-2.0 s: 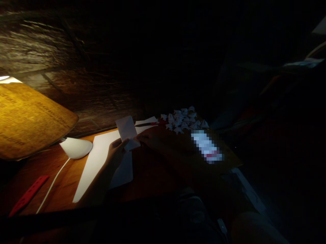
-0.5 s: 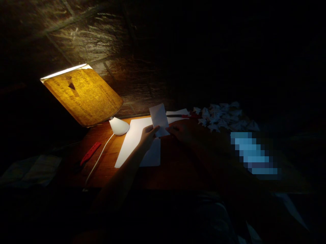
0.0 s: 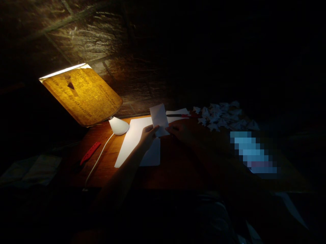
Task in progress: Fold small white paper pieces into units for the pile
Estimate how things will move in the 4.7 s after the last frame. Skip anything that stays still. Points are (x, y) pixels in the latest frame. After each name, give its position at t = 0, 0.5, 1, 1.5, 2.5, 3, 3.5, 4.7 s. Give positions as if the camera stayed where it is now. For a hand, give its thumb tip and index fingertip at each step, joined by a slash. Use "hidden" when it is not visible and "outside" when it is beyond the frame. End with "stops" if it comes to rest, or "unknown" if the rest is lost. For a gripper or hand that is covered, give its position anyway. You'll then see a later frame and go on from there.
small folded white paper: (159, 119) (160, 120) (159, 120) (160, 120) (155, 127) (163, 132) (163, 135) (163, 140)
right hand: (163, 127)/(170, 134) (163, 129)/(170, 135) (162, 129)/(170, 135) (163, 130)/(170, 135) (162, 138)/(167, 140) unknown

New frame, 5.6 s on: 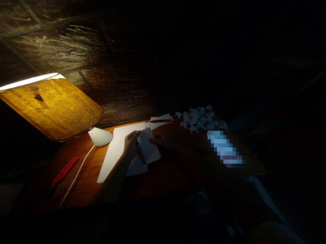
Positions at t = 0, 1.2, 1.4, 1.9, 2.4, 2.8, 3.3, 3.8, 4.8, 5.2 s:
small folded white paper: (148, 146) (146, 146) (147, 150) (148, 145) (148, 139) (141, 133) (141, 132) (147, 137) (152, 133) (148, 129)
left hand: (142, 130)/(138, 138) (146, 134)/(145, 135) (150, 137)/(149, 138) (150, 136)/(149, 138) (148, 134)/(144, 139) (138, 129)/(135, 137) (141, 129)/(139, 137) (146, 133)/(145, 138) (148, 134)/(142, 142) (143, 131)/(143, 139)
right hand: (147, 139)/(151, 143) (146, 139)/(152, 143) (148, 135)/(154, 140) (149, 132)/(156, 137) (148, 130)/(156, 137) (144, 142)/(154, 144) (144, 141)/(154, 143) (145, 137)/(151, 140) unknown

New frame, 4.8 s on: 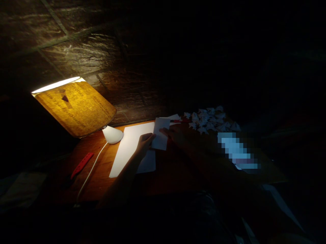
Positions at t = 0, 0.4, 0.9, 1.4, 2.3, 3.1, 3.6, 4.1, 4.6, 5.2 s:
small folded white paper: (161, 134) (157, 129) (158, 127) (158, 127) (160, 125) (154, 133) (153, 135) (153, 136) (152, 136) (149, 135)
left hand: (157, 134)/(151, 142) (153, 131)/(152, 139) (156, 132)/(154, 140) (156, 133)/(154, 141) (155, 133)/(152, 142) (154, 131)/(149, 138) (152, 131)/(150, 135) (151, 131)/(149, 136) (149, 130)/(149, 135) (145, 127)/(143, 136)

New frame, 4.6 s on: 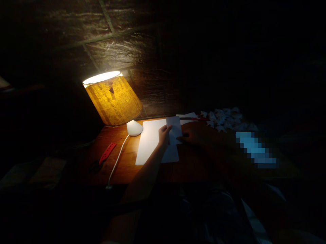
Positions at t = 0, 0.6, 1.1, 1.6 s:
left hand: (173, 124)/(171, 129) (170, 122)/(166, 130) (171, 123)/(166, 128) (166, 122)/(162, 127)

